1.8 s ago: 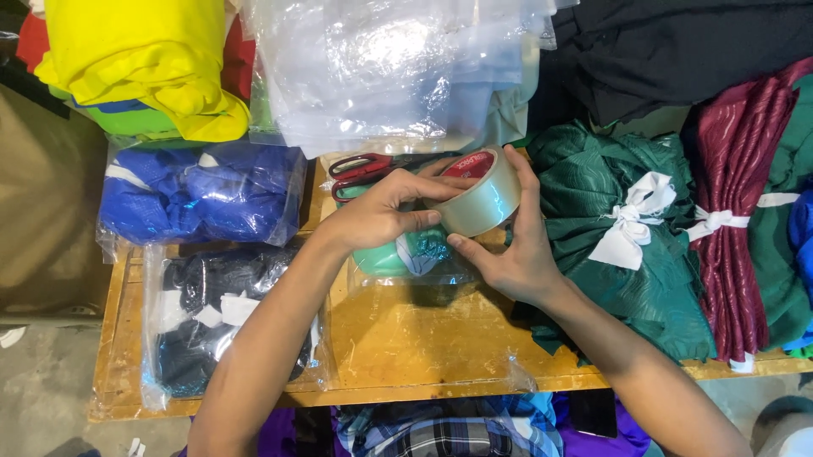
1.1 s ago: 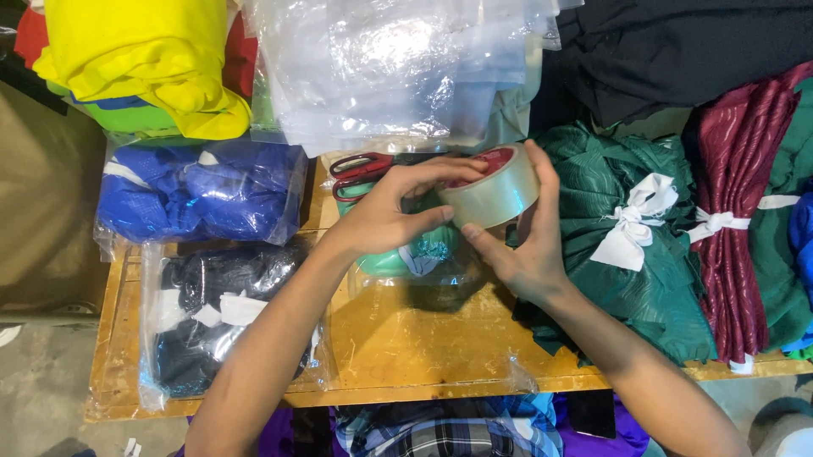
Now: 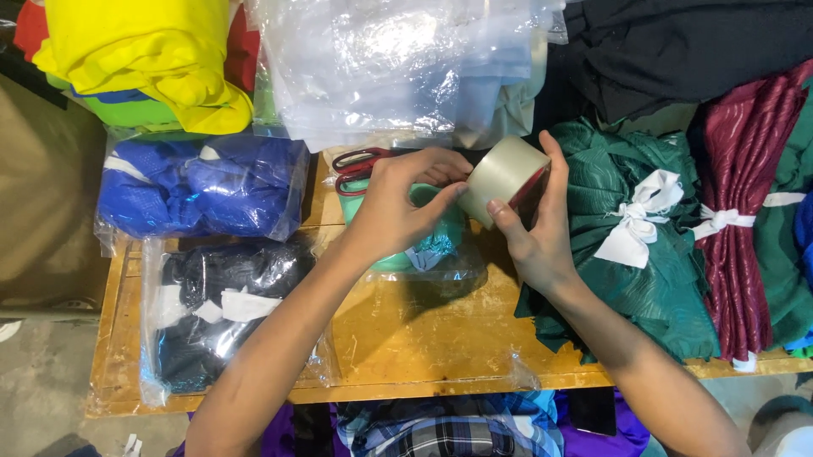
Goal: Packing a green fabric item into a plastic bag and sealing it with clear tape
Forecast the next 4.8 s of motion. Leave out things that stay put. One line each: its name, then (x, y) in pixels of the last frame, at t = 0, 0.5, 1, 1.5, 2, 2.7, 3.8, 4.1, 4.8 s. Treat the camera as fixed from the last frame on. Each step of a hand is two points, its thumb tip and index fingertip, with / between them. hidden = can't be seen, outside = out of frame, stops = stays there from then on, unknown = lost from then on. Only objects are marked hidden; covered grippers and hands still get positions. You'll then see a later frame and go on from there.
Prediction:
roll of clear tape: (507, 182) (507, 184) (503, 187) (498, 192) (494, 194) (493, 195) (492, 197) (491, 197) (482, 204)
left hand: (466, 186)/(474, 167) (455, 191)/(469, 182) (454, 188)/(459, 183) (452, 192)/(451, 196) (450, 201)/(448, 202) (446, 208)/(449, 206) (453, 222)/(458, 203) (452, 213)/(454, 206) (456, 222)/(448, 219)
right hand: (488, 208)/(546, 136) (489, 204)/(543, 142) (486, 203)/(539, 142) (484, 199)/(528, 144) (485, 199)/(521, 150) (483, 197)/(517, 152) (482, 193)/(513, 154) (481, 193)/(515, 152) (475, 191)/(505, 161)

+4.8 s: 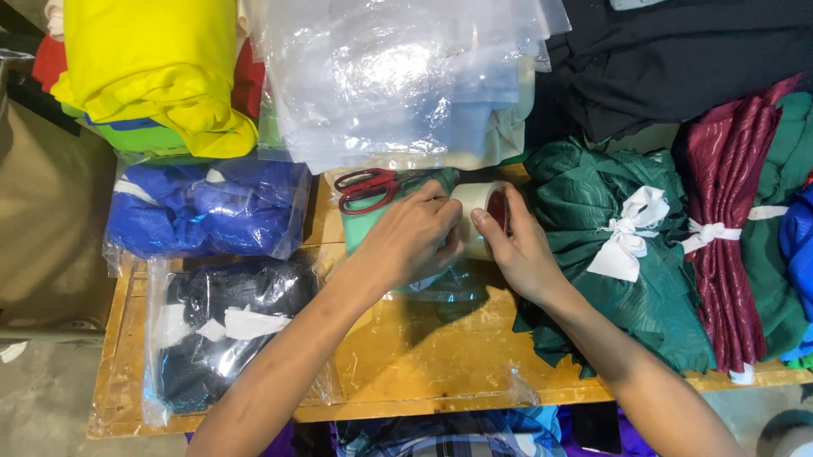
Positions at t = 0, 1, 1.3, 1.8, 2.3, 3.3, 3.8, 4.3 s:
left hand: (452, 239)/(444, 236) (460, 243)/(446, 243) (461, 246)/(446, 246) (459, 251)/(446, 251) (464, 250)/(446, 251) (458, 251)/(448, 255) stops
right hand: (469, 209)/(498, 180) (465, 206)/(490, 189) (467, 206)/(486, 189) (464, 208)/(481, 195) stops

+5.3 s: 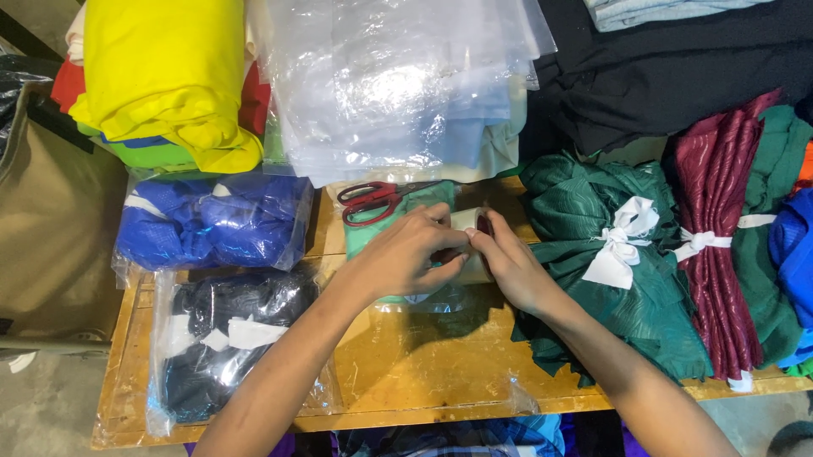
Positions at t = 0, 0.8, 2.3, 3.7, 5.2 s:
left hand: (459, 261)/(445, 270) (460, 265)/(445, 271) (464, 263)/(461, 266) (473, 262)/(457, 274) (472, 263)/(451, 272)

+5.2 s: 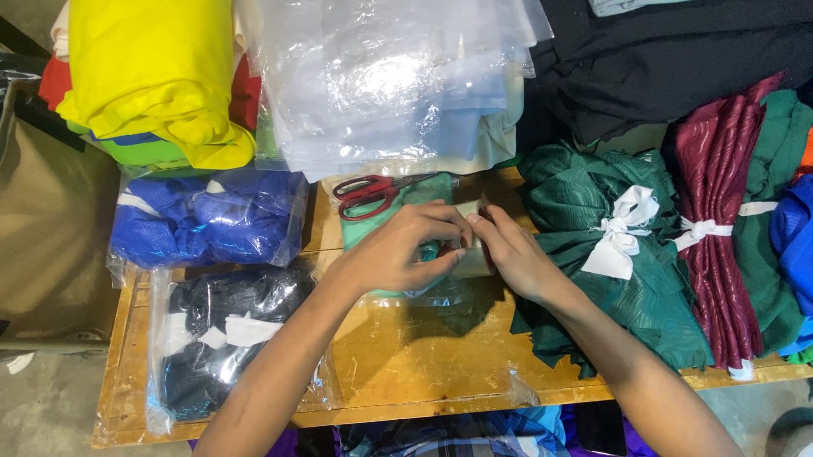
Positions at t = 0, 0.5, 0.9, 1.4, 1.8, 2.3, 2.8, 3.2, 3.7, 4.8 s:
roll of clear tape: (470, 239) (470, 238) (470, 239) (471, 239) (471, 239) (472, 239) (475, 238) (478, 240) (477, 239) (482, 315)
left hand: (469, 255)/(448, 265) (471, 259)/(449, 269) (470, 258)/(451, 269) (470, 259)/(451, 268) (470, 258)/(450, 270) (470, 258)/(450, 270) (463, 263)/(453, 269) (470, 262)/(461, 273) (472, 261)/(457, 270) (494, 302)/(465, 310)
right hand: (465, 211)/(472, 213) (470, 209)/(473, 212) (473, 211)/(472, 215) (473, 211)/(474, 217) (472, 212)/(473, 217) (472, 211)/(475, 217) (473, 205)/(482, 209) (485, 206)/(470, 240) (479, 204)/(464, 224) (418, 203)/(396, 192)

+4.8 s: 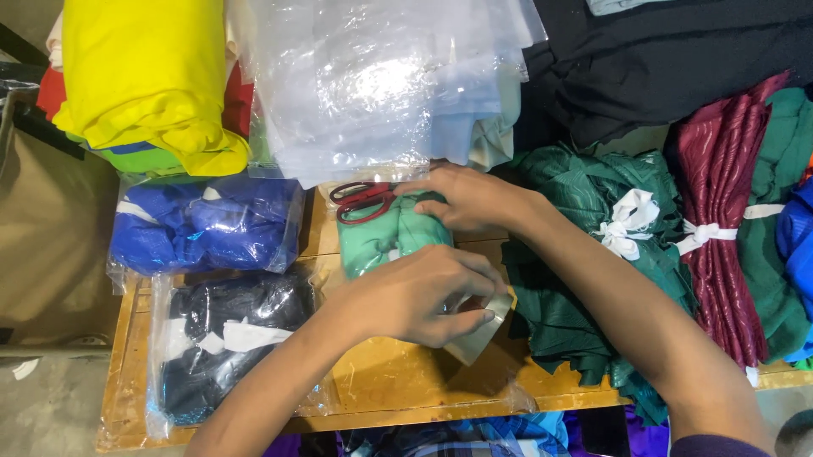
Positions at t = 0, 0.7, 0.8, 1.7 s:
roll of clear tape: (478, 324) (470, 325) (464, 310) (414, 211)
red-handled scissors: (385, 197) (416, 181) (415, 182) (460, 189)
left hand: (489, 311)/(460, 319) (475, 290)/(459, 304) (454, 269)/(442, 288) (416, 170)/(392, 196)
right hand: (415, 207)/(394, 196) (446, 192)/(437, 189) (455, 193)/(442, 182) (472, 191)/(462, 177)

